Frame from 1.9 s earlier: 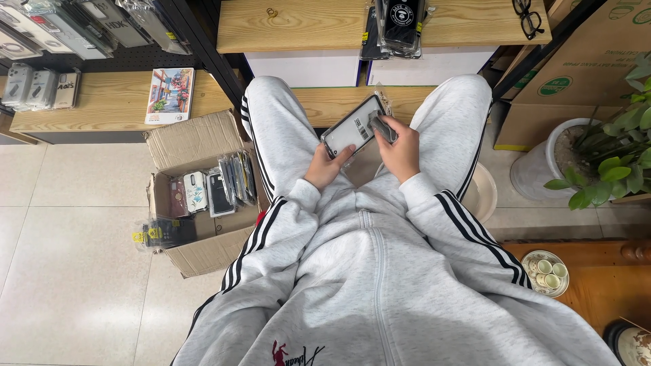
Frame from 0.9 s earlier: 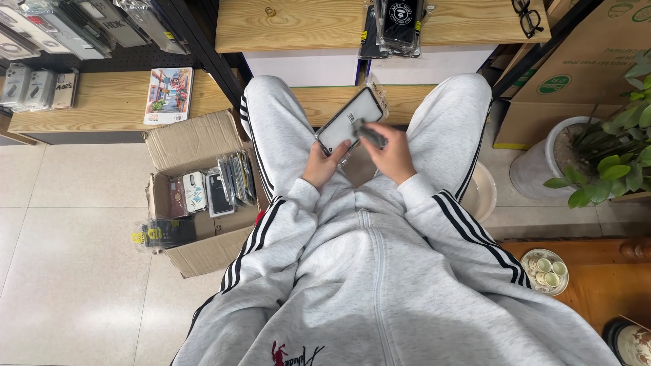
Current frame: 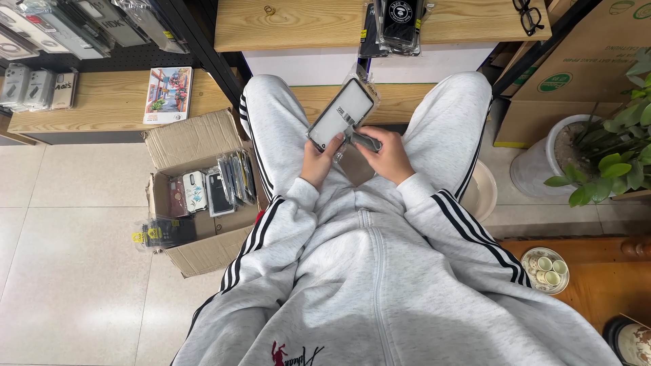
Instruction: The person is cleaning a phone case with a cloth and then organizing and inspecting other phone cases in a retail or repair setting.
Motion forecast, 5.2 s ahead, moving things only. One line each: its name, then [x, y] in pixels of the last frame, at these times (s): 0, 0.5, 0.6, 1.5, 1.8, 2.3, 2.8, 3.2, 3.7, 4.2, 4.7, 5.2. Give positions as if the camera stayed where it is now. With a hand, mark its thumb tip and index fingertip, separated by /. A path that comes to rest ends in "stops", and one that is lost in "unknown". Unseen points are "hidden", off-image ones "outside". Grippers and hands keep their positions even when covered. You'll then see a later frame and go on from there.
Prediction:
black phone case in clear plastic sleeve: [342, 116] [349, 121] [357, 130] [343, 117] [339, 116] [343, 118] [353, 128] [356, 128] [357, 130] [358, 132] [358, 132] [351, 129]
small gray cloth: [364, 141] [393, 121] [396, 121] [380, 126] [356, 152] [378, 131] [392, 123] [368, 137] [369, 135] [376, 131] [382, 127] [383, 129]
left hand: [344, 135]/[342, 132] [349, 143]/[346, 137] [357, 148]/[356, 141] [337, 132]/[335, 132] [333, 129]/[331, 129] [334, 132]/[332, 130] [354, 142]/[353, 141] [351, 149]/[354, 145] [352, 151]/[355, 148] [354, 153]/[356, 152] [353, 153]/[355, 151] [350, 147]/[351, 143]
right hand: [356, 145]/[355, 133] [385, 120]/[385, 112] [387, 118]/[388, 110] [370, 128]/[371, 119] [348, 154]/[344, 146] [366, 132]/[367, 123] [384, 120]/[385, 111] [357, 139]/[357, 126] [360, 136]/[360, 125] [365, 134]/[365, 122] [372, 128]/[375, 117] [375, 129]/[374, 121]

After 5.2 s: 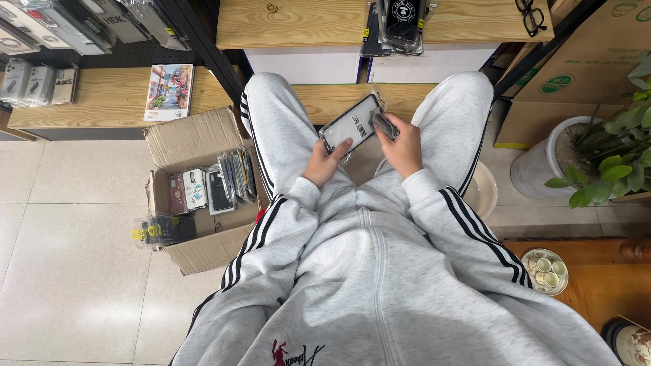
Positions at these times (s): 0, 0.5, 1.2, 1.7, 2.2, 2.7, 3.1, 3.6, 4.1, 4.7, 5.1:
black phone case in clear plastic sleeve: [352, 126] [347, 119] [340, 113] [349, 119] [348, 120] [347, 114] [349, 113] [352, 118] [355, 122] [357, 125] [357, 127]
left hand: [351, 145]/[352, 140] [346, 135]/[348, 133] [337, 129]/[335, 126] [348, 138]/[344, 135] [347, 137]/[347, 137] [344, 134]/[345, 129] [344, 142]/[342, 134] [351, 147]/[350, 137] [354, 149]/[354, 138] [356, 154]/[357, 143] [356, 154]/[358, 145]

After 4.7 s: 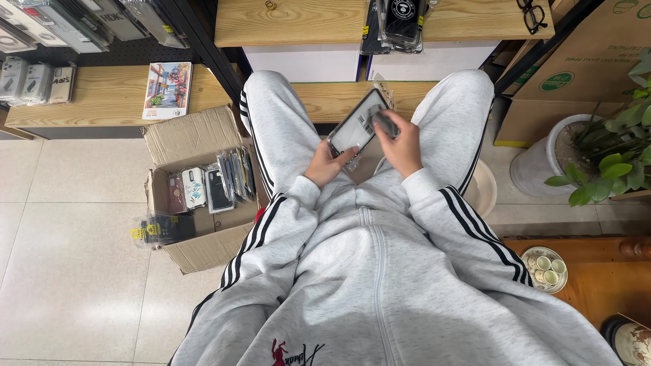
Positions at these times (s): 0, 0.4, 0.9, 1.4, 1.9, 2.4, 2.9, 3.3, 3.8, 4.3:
black phone case in clear plastic sleeve: [358, 124] [359, 126] [362, 128] [363, 128] [364, 130] [360, 123] [345, 113] [346, 118] [358, 121] [361, 127]
small gray cloth: [384, 124] [385, 124] [378, 130] [363, 143] [389, 124] [379, 128] [378, 129] [392, 117] stops
left hand: [357, 153]/[358, 142] [357, 153]/[359, 144] [356, 154]/[360, 145] [355, 155]/[359, 146] [359, 157]/[362, 147] [355, 152]/[358, 142] [344, 136]/[340, 126] [341, 138]/[338, 129] [349, 141]/[352, 121] [352, 144]/[356, 125]
right hand: [375, 125]/[373, 116] [375, 125]/[376, 116] [366, 133]/[365, 124] [355, 145]/[351, 139] [377, 123]/[379, 114] [368, 130]/[370, 119] [363, 130]/[368, 121] [382, 117]/[385, 108] [376, 123]/[378, 112] [380, 120]/[387, 108]

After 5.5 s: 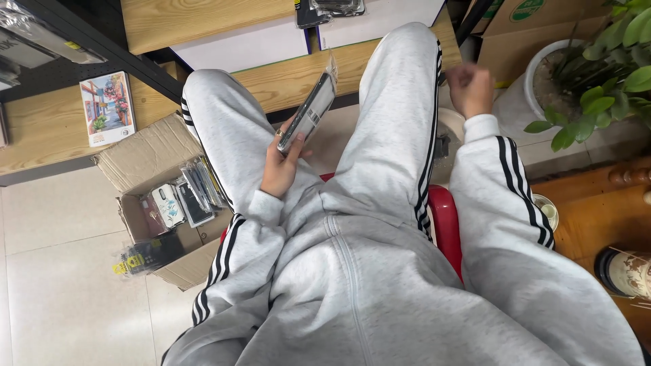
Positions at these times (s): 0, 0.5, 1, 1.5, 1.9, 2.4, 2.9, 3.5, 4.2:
black phone case in clear plastic sleeve: [308, 112] outside outside outside outside outside outside outside outside
stack of plastic-wrapped phone cases: [330, 10] [330, 10] [330, 10] outside outside outside outside outside outside
left hand: [302, 137]/[300, 116] [296, 28]/outside outside outside outside outside outside outside outside
right hand: [453, 75]/[453, 76] outside outside outside outside outside outside outside outside

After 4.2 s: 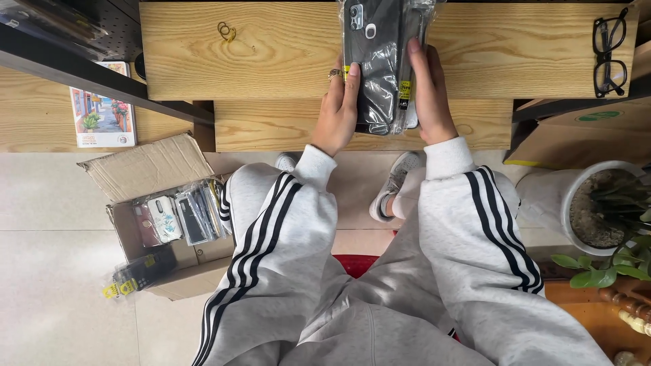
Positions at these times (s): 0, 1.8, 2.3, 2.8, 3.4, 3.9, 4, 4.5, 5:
black phone case in clear plastic sleeve: [372, 63] [404, 55] [404, 63] [406, 66] [426, 67] [430, 68] [439, 63] [438, 60] [432, 64]
stack of plastic-wrapped phone cases: [384, 65] [395, 56] [387, 64] [395, 64] [405, 65] [407, 66] [415, 62] stops
yellow rubber band: [230, 35] hidden [319, 48] [326, 49] [334, 50] [322, 42] stops
dark brown rubber band: [224, 28] hidden [318, 60] hidden hidden [320, 39] [320, 41] [322, 48] [322, 46]
left hand: [355, 74]/[345, 58] [241, 45]/[236, 44] [322, 49]/[307, 39] [333, 49]/[330, 51] [340, 52]/[329, 39] [328, 45]/[320, 28] [325, 44]/[307, 25] [319, 44]/[310, 29] [327, 51]/[314, 24]
right hand: [417, 50]/[402, 45] [406, 79]/[427, 31] [414, 76]/[406, 47] [417, 83]/[404, 61] [439, 78]/[422, 53] [444, 79]/[427, 54] [452, 76]/[436, 51] [452, 72]/[433, 50] [445, 76]/[431, 50]

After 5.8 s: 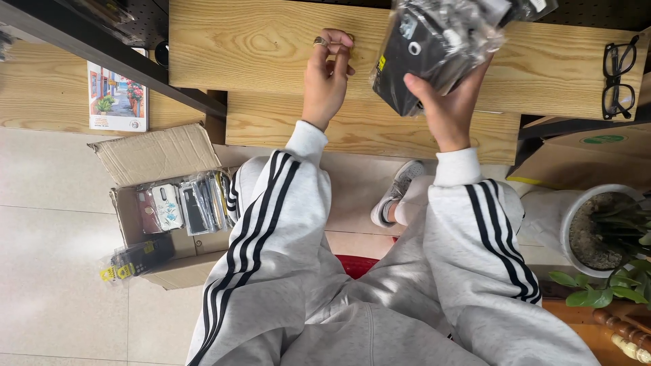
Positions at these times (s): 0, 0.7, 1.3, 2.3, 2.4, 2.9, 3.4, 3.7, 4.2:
black phone case in clear plastic sleeve: [412, 61] [434, 58] [442, 107] [416, 118] [415, 119] [414, 119] [411, 120] [408, 121] [416, 118]
stack of plastic-wrapped phone cases: [432, 53] [436, 58] [432, 99] [412, 110] [411, 112] [411, 111] [409, 113] [405, 114] [412, 112]
yellow rubber band: hidden hidden hidden [347, 52] [348, 54] [362, 59] [362, 70] [352, 87] hidden
left hand: [347, 52]/[351, 43] [336, 61]/[340, 51] [358, 71]/[349, 60] [350, 63]/[331, 42] [350, 63]/[334, 50] [358, 69]/[356, 54] [366, 74]/[356, 61] [347, 67]/[348, 54] [358, 89]/[367, 78]
right hand: [412, 79]/[473, 30] [452, 68]/[437, 51] [453, 123]/[441, 104] [430, 131]/[428, 108] [429, 133]/[429, 109] [429, 133]/[429, 105] [427, 135]/[426, 106] [422, 134]/[422, 107] [433, 132]/[428, 111]

